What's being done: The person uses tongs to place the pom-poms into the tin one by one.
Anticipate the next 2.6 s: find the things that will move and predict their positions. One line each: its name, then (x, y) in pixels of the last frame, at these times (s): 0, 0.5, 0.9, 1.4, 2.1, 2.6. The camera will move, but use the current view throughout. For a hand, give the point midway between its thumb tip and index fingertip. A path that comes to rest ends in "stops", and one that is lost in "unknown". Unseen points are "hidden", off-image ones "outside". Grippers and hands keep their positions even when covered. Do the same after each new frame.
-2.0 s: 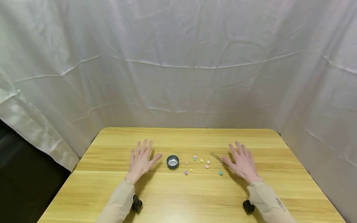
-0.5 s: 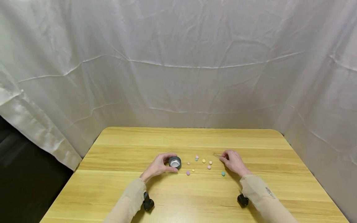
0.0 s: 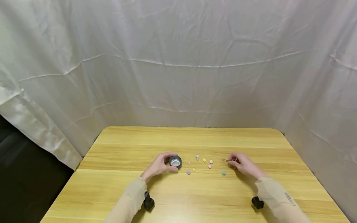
small metal tongs: (230, 160) (234, 167) (233, 169) (233, 169) (229, 166) (222, 163)
teal pom-pom: (224, 173) (224, 173) (224, 173) (224, 173) (220, 170) (213, 167)
right hand: (229, 162) (232, 169) (233, 171) (232, 171) (229, 167) (222, 164)

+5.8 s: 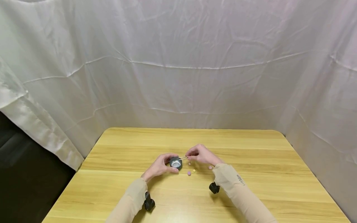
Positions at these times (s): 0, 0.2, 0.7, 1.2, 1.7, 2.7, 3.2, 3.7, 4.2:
small metal tongs: (187, 157) (188, 156) (197, 157) (217, 163) (221, 165) (222, 166) (222, 165) (220, 164) (216, 162)
right hand: (187, 158) (188, 158) (198, 159) (217, 164) (221, 166) (222, 168) (222, 167) (221, 165) (217, 163)

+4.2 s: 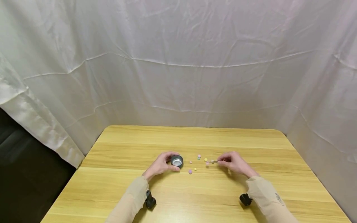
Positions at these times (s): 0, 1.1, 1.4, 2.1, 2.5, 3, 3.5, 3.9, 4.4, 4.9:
small metal tongs: (218, 161) (205, 157) (201, 156) (194, 154) (191, 154) (188, 155) (187, 155) (187, 155) (189, 155) (191, 155)
pink pom-pom: (208, 163) (195, 159) (191, 158) (184, 157) (181, 157) (179, 158) (177, 159) (179, 162) stops
right hand: (218, 162) (206, 159) (201, 158) (194, 156) (192, 155) (189, 156) (187, 157) (188, 157) (189, 156) (192, 157)

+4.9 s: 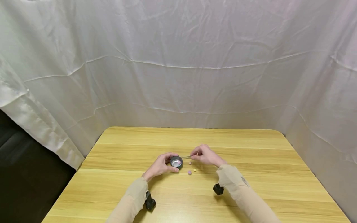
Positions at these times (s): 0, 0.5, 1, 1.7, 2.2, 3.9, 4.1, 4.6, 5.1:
small metal tongs: (191, 156) (196, 157) (204, 159) (208, 162) (207, 165) (204, 167) (203, 166) (202, 164) (198, 162)
small yellow pom-pom: (195, 170) (195, 170) (195, 170) (195, 170) (195, 170) (194, 170) (194, 169) (192, 168) (188, 165)
right hand: (192, 158) (197, 158) (204, 160) (209, 164) (208, 167) (205, 168) (204, 167) (203, 166) (199, 164)

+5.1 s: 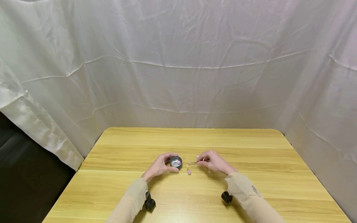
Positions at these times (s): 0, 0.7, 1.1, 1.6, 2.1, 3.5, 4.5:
small metal tongs: (197, 162) (193, 159) (190, 158) (187, 156) (186, 156) (188, 157) (197, 157)
small yellow pom-pom: (187, 165) (183, 163) (180, 161) (178, 160) (176, 159) hidden hidden
right hand: (198, 163) (194, 160) (191, 159) (189, 157) (188, 156) (189, 157) (198, 158)

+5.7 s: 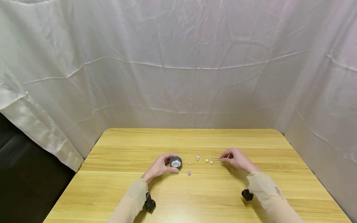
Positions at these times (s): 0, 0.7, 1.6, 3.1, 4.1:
small metal tongs: (221, 159) (222, 160) (221, 159) (211, 156) (203, 155)
cream pom-pom: (211, 162) (212, 162) (211, 162) (200, 158) (192, 156)
right hand: (222, 159) (223, 161) (223, 160) (213, 157) (204, 156)

